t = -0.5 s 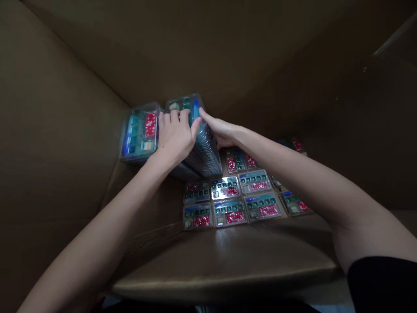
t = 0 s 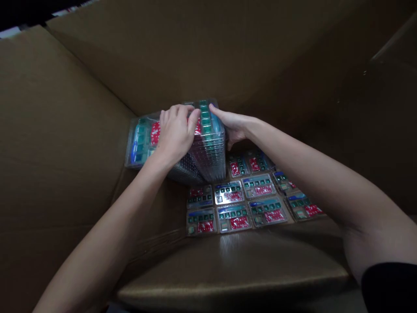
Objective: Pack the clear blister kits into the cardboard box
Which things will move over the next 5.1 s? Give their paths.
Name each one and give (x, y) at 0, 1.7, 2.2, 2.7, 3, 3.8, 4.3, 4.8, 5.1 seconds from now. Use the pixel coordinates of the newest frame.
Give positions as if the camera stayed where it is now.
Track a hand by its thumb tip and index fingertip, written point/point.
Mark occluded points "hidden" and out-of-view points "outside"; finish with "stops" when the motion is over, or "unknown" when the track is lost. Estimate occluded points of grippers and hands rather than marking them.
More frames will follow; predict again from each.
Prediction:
stack of clear blister kits: (203, 129) (188, 124) (202, 125) (187, 126) (191, 129) (198, 127) (205, 124) (209, 125) (206, 127)
stack of clear blister kits: (210, 160) hidden (214, 160) (200, 155) (201, 158) (203, 157) (208, 156) stops
left hand: (196, 111)/(197, 111) (209, 126)/(201, 112) (234, 119)/(223, 116) (212, 121)/(210, 117) (204, 128)/(207, 114) (197, 106)/(192, 102) (189, 100)/(186, 100) (185, 98)/(185, 101) (202, 104)/(203, 103)
right hand: (207, 102)/(202, 130) (219, 159)/(216, 170) (216, 157)/(219, 162) (211, 119)/(214, 122) (203, 125)/(200, 121) (204, 100)/(189, 122) (210, 98)/(198, 123) (212, 98)/(204, 123) (213, 96)/(203, 123)

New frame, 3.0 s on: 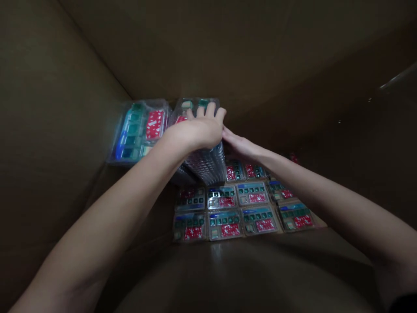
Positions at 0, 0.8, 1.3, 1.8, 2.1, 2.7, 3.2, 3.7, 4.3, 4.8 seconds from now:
stack of clear blister kits: (199, 126) (210, 125) (218, 124) (223, 126) (220, 128) (222, 126) (222, 120) (232, 122) (233, 121) (244, 114)
stack of clear blister kits: (208, 163) (213, 163) (219, 163) (220, 163) (218, 164) (220, 163) (217, 169) (217, 169) (223, 165) (217, 156)
left hand: (217, 129)/(220, 112) (217, 101)/(206, 95) (208, 92)/(199, 91) (203, 88)/(197, 92) (223, 100)/(221, 99) (216, 103)/(220, 113) (213, 93)/(224, 112) (220, 99)/(233, 115) (200, 110)/(211, 118) (204, 129)/(210, 126)
right hand: (217, 124)/(210, 119) (225, 95)/(200, 119) (231, 94)/(209, 121) (234, 95)/(217, 122) (235, 93)/(216, 122) (225, 104)/(214, 131) (225, 90)/(215, 120) (236, 101)/(228, 121) (241, 106)/(225, 120) (256, 102)/(240, 116)

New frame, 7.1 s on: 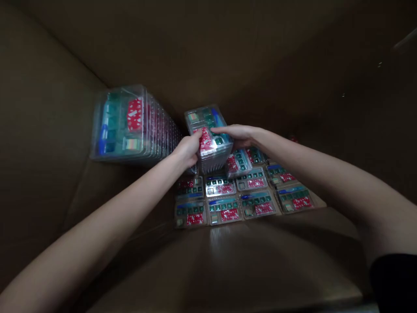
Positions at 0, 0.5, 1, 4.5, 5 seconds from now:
stack of clear blister kits: (209, 136) (215, 135) (216, 135) (277, 87) (252, 132)
left hand: (202, 129)/(210, 131) (209, 124)/(195, 124) (209, 125)/(215, 133) (237, 107)/(237, 115) unknown
right hand: (207, 130)/(208, 141) (215, 121)/(214, 139) (216, 123)/(215, 140) unknown

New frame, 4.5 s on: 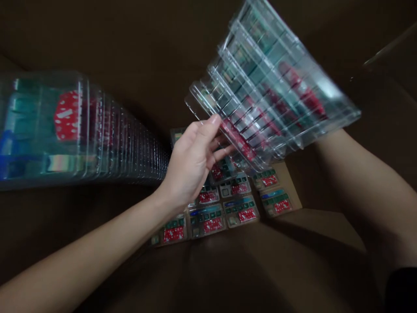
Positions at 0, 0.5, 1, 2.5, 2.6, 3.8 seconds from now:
stack of clear blister kits: (270, 91) (238, 138) (227, 154) (221, 158) (223, 161) (222, 153)

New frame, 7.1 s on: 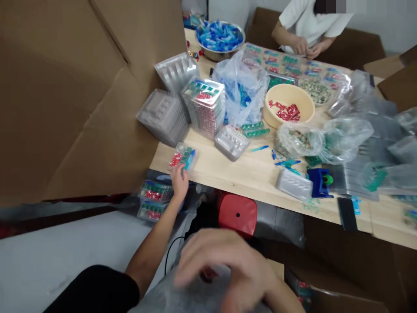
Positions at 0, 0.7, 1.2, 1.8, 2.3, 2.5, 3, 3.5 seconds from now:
small stack of empty clear trays: (231, 142) (231, 140) (242, 146) stops
tall stack of blister kits: (205, 107) (205, 107) (205, 107) (205, 107) (201, 110) (201, 111) (201, 115) (200, 117)
left hand: (185, 171)/(185, 165) (201, 150)/(202, 149) (218, 143)/(219, 143) (203, 134)/(203, 132) (199, 130)/(204, 127) (195, 127)/(203, 124) (195, 128)/(206, 126) (180, 116)/(190, 120)
right hand: (214, 295)/(166, 285) (231, 157)/(229, 148) (244, 159)/(243, 151) (230, 101)/(219, 109) (218, 104)/(212, 118) (217, 107)/(215, 124) (215, 124)/(217, 131) (218, 109)/(217, 120)

